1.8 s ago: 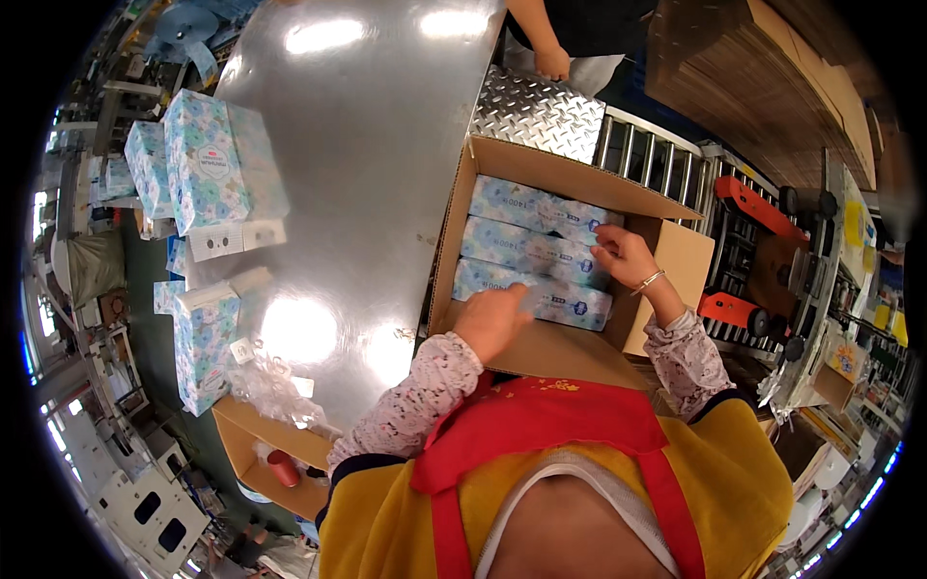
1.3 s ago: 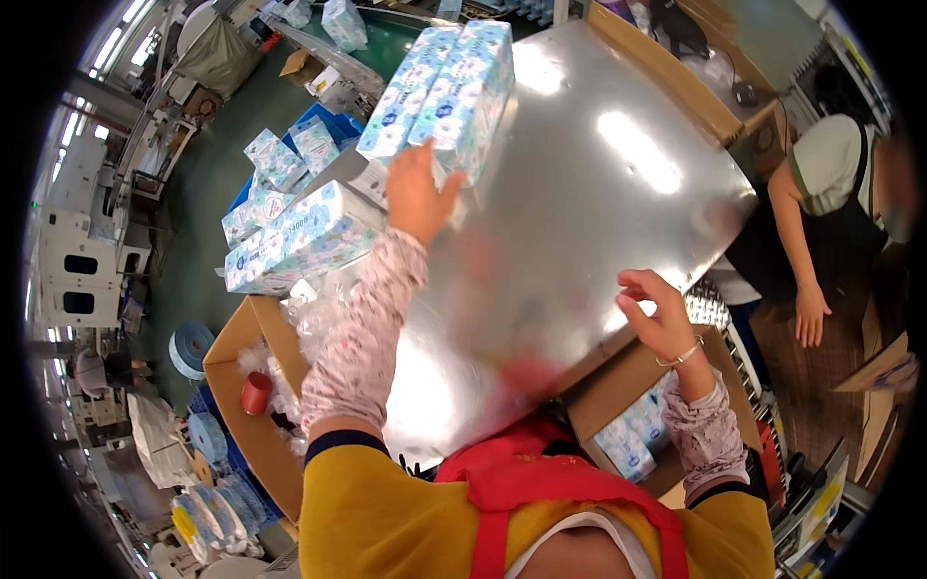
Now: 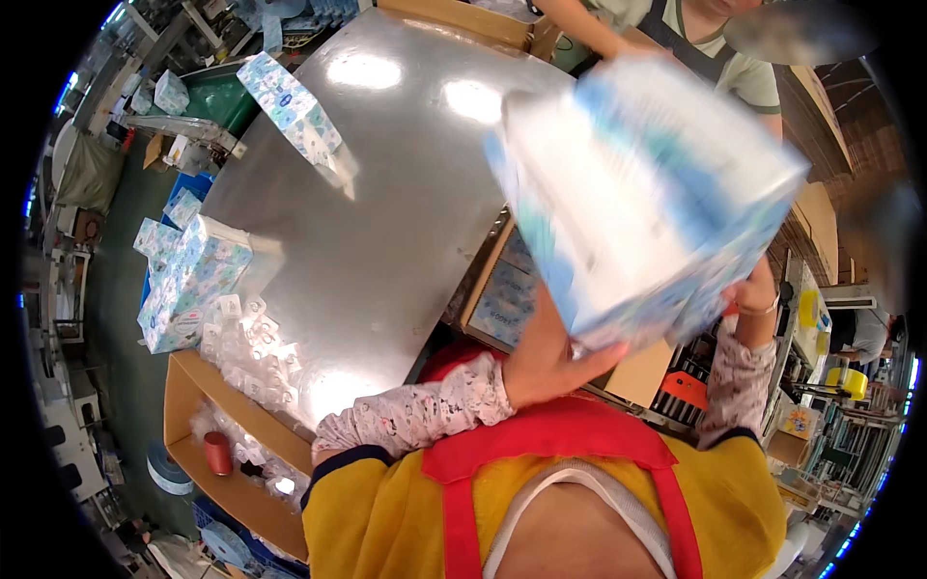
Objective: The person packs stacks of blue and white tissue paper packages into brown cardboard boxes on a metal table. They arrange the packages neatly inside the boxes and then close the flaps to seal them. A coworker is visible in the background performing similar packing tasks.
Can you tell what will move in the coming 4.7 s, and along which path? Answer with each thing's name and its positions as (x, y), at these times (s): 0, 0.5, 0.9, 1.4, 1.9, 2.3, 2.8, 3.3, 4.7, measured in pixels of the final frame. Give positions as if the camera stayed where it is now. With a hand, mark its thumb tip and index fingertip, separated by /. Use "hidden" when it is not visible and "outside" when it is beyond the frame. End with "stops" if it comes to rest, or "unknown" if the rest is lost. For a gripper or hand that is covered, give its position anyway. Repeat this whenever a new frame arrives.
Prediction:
brown cardboard box: (565, 318) (565, 318) (565, 318) (565, 318) (565, 318) (565, 318) (694, 299) (647, 281) (758, 371)
pair of blue tissue packs: (645, 203) (542, 319) (547, 327) (547, 327) (547, 327) (581, 324) (687, 292) (687, 292) hidden
blue floral tissue pack: (290, 109) (290, 109) (269, 91) (355, 124) (594, 253) (597, 269) (609, 271) (609, 271) hidden
left hand: (609, 352)/(581, 276) (406, 248)/(414, 241) (338, 117)/(296, 106) (312, 151)/(326, 142) (542, 256)/(531, 205) (521, 307)/(544, 245) (512, 345)/(528, 277) (524, 294)/(528, 234) (592, 326)/(585, 330)
right hand: (716, 288)/(703, 225) (571, 303)/(562, 271) (605, 337)/(629, 318) (576, 293)/(574, 265) (623, 302)/(647, 262) (590, 373)/(616, 313) (648, 357)/(650, 347) (623, 284)/(651, 270) (654, 439)/(677, 439)

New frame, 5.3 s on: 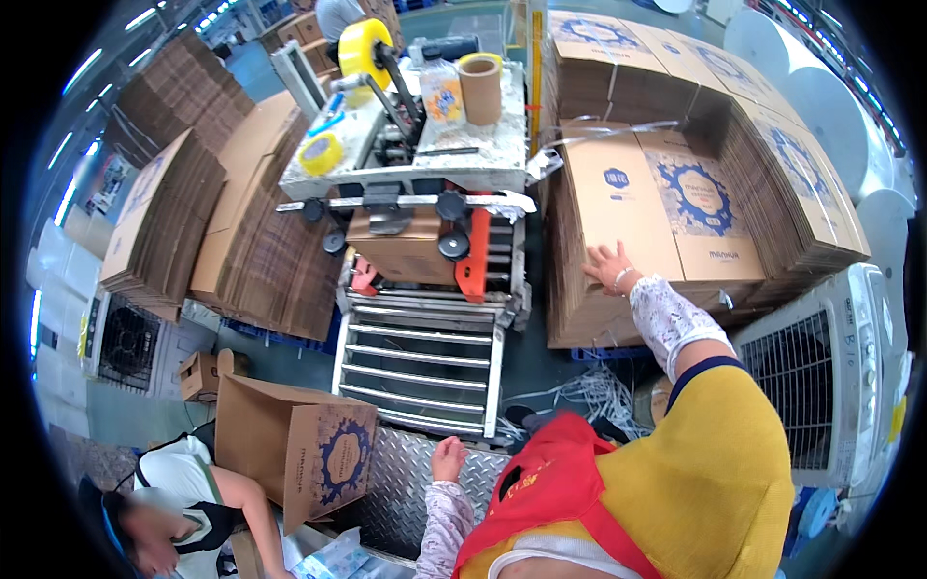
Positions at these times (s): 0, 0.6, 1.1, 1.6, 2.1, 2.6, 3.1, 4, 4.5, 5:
brown cardboard box: (663, 210) (694, 350) (380, 430) (397, 504) (371, 535) (380, 518) (374, 441) (432, 410) (401, 441) (412, 428)
left hand: (455, 439)/(456, 437) (523, 409)/(495, 378) (319, 557)/(291, 539) outside outside outside/(442, 541) (377, 518)/(340, 515) (365, 516)/(375, 511) (352, 544)/(354, 539) (372, 532)/(391, 505)
right hand: (604, 289)/(588, 265) (575, 434)/(571, 423) (601, 110)/(618, 82) (414, 305)/(416, 295) (440, 321)/(428, 296) (415, 435)/(433, 422) (401, 468)/(374, 439) (569, 345)/(570, 342) (485, 380)/(495, 390) (460, 368)/(459, 366)

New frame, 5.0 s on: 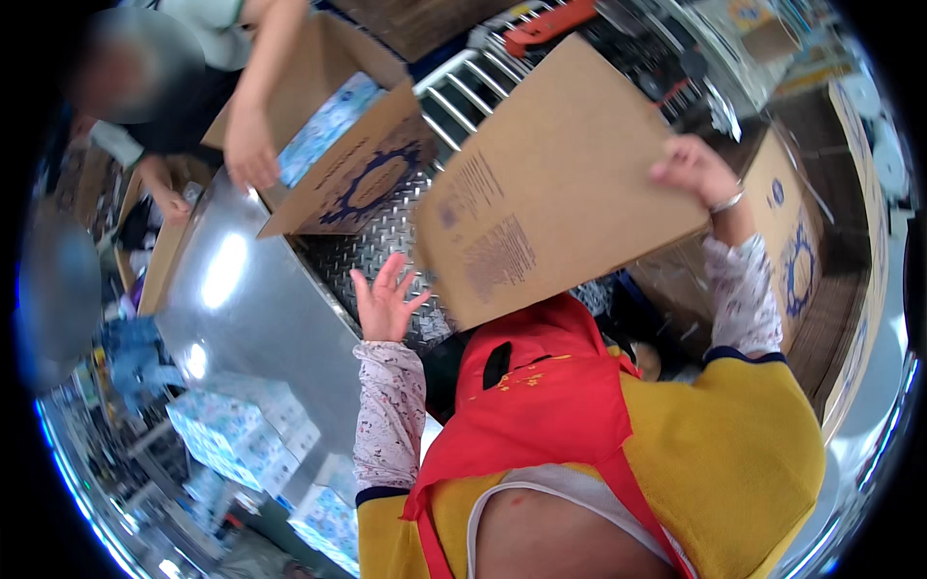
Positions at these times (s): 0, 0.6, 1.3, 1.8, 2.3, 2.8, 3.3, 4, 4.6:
brown cardboard box: (558, 188) (547, 202) (547, 176) (425, 218) (439, 256) (420, 224) (417, 216) (427, 185) (411, 185)
left hand: (351, 270)/(389, 252) (492, 296)/(464, 271) (456, 263)/(447, 218) (367, 323)/(367, 307) (371, 361)/(369, 340) (356, 331)/(353, 323) (352, 328)/(349, 324) (348, 313)/(351, 304) (345, 313)/(347, 304)
right hand: (640, 181)/(633, 178) (621, 118)/(627, 89) (654, 59)/(648, 56) (493, 120)/(498, 115) (511, 164)/(508, 163) (519, 197)/(513, 191) (500, 201)/(493, 195) (506, 187)/(503, 177) (494, 183)/(494, 177)

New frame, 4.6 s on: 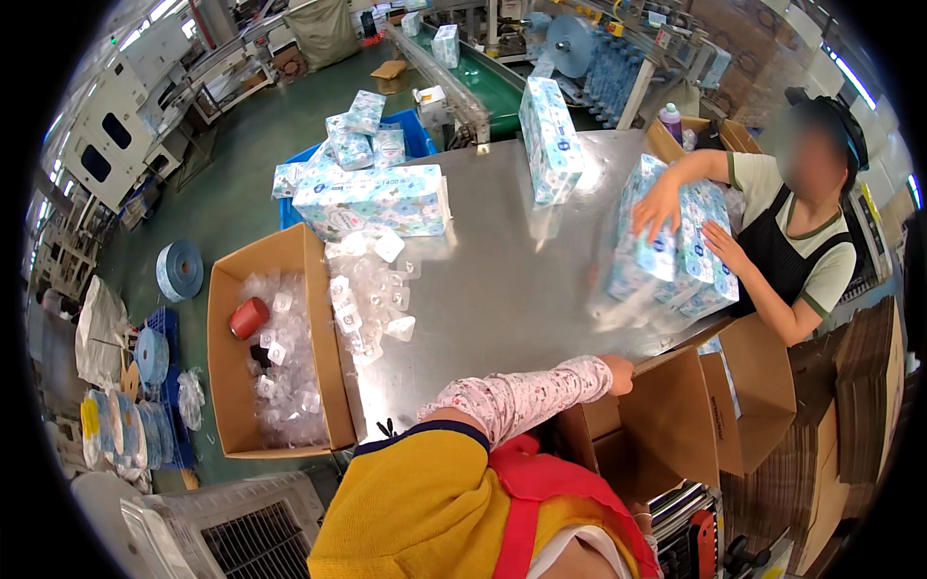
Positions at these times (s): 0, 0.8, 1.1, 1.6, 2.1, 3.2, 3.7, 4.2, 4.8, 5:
brown cardboard box: (645, 427) (642, 437) (640, 443) (618, 458) stops
blue floral tissue pack: (550, 138) (550, 138) (550, 138) (559, 143) (584, 201) (593, 249) (661, 249) (828, 503) (565, 452) (607, 450)
blue floral tissue pack: (446, 45) (446, 45) (446, 45) (446, 45) (532, 135) (526, 281) (563, 305) (658, 471) (586, 453) (586, 453)
left hand: (623, 383)/(621, 379) (624, 384)/(619, 380) (630, 391)/(621, 387) (576, 305)/(573, 293) (551, 184)/(523, 148) (527, 306)/(559, 285) (569, 322)/(596, 311) (631, 465)/(671, 462) (608, 403)/(619, 388) (482, 310)/(480, 288)
right hand: (628, 494)/(628, 491) (627, 495)/(622, 497) (658, 467)/(668, 464) (570, 193)/(600, 161) (607, 276)/(634, 220) (605, 276)/(633, 236) (675, 303)/(717, 270) (802, 537)/(816, 536) (565, 466)/(577, 452) (577, 444)/(576, 442)

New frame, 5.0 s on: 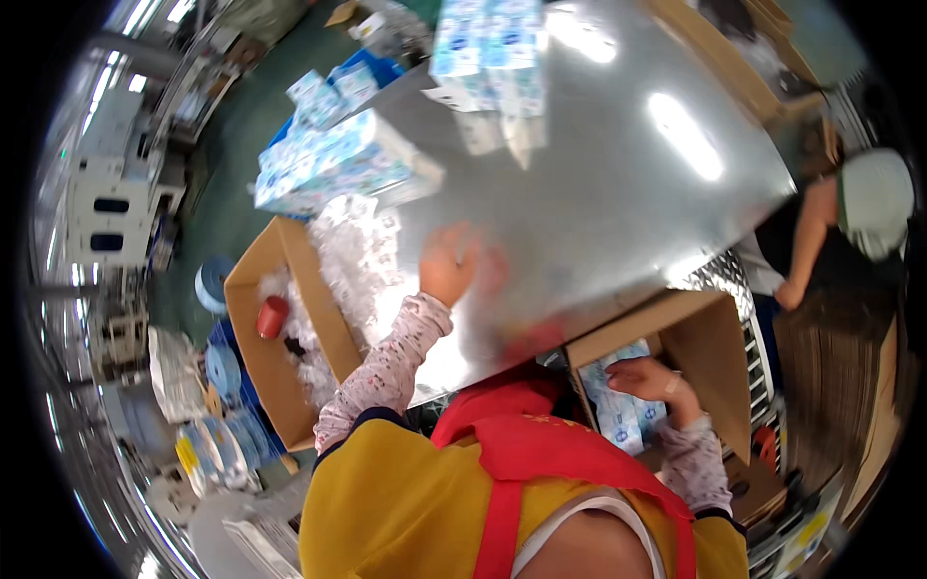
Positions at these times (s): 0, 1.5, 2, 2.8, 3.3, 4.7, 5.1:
blue floral tissue pack: (513, 36) (728, 218) (687, 365) (684, 373) (684, 373) hidden hidden
three blue tissue packs: hidden (474, 49) (474, 49) (474, 49) (474, 49) (554, 196) (559, 133)
left hand: (472, 247)/(463, 223) (380, 211)/(374, 205) (619, 450)/(616, 445) (623, 323)/(624, 299) (442, 265)/(429, 247) (464, 165)/(481, 171) (454, 175)/(481, 176)
right hand: (611, 385)/(613, 378) (771, 319)/(771, 265) (680, 390)/(704, 375) (719, 385)/(725, 370) (666, 222)/(665, 203) (631, 191)/(616, 195) (666, 252)/(659, 186)

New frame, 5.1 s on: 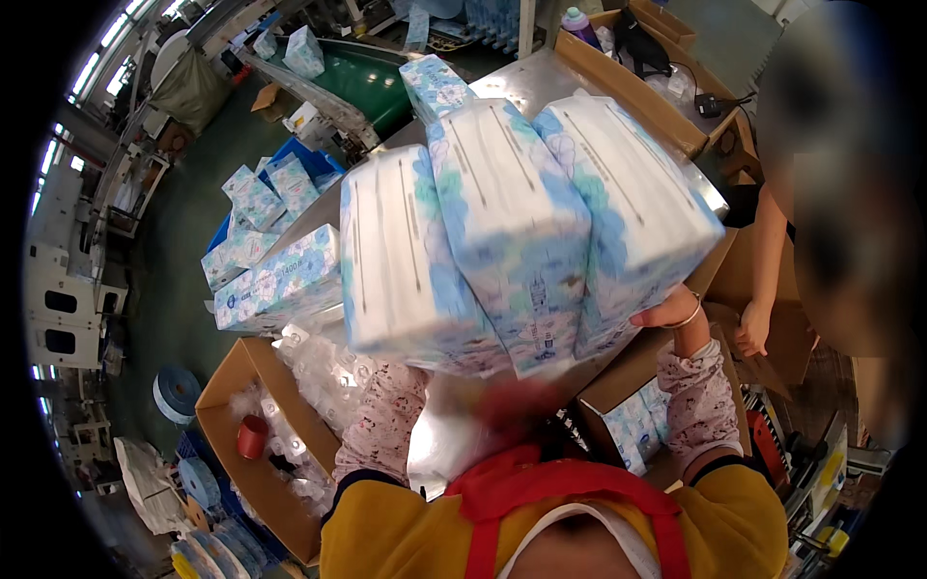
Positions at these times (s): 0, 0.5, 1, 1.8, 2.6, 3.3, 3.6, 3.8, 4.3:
brown cardboard box: (659, 405) (659, 405) (659, 405) (659, 405) (657, 417) (652, 417) (692, 445) (721, 449) (764, 477)
three blue tissue packs: (514, 232) (546, 260) (764, 482) (654, 419) (644, 416) hidden hidden hidden hidden
left hand: (417, 287)/(441, 281) (426, 294)/(444, 281) (665, 425)/(670, 396) (598, 403)/(599, 383) (564, 474)/(607, 448) (611, 371)/(606, 342) (642, 419)/(633, 399) (686, 408)/(682, 390) (718, 430)/(714, 419)
right hand: (633, 323)/(616, 264) (620, 350)/(625, 289) (802, 564)/(843, 491) (719, 422)/(701, 428) (665, 433)/(666, 434) (670, 445)/(695, 438) (710, 437)/(729, 431) (734, 445)/(750, 441) (723, 489)/(737, 488)

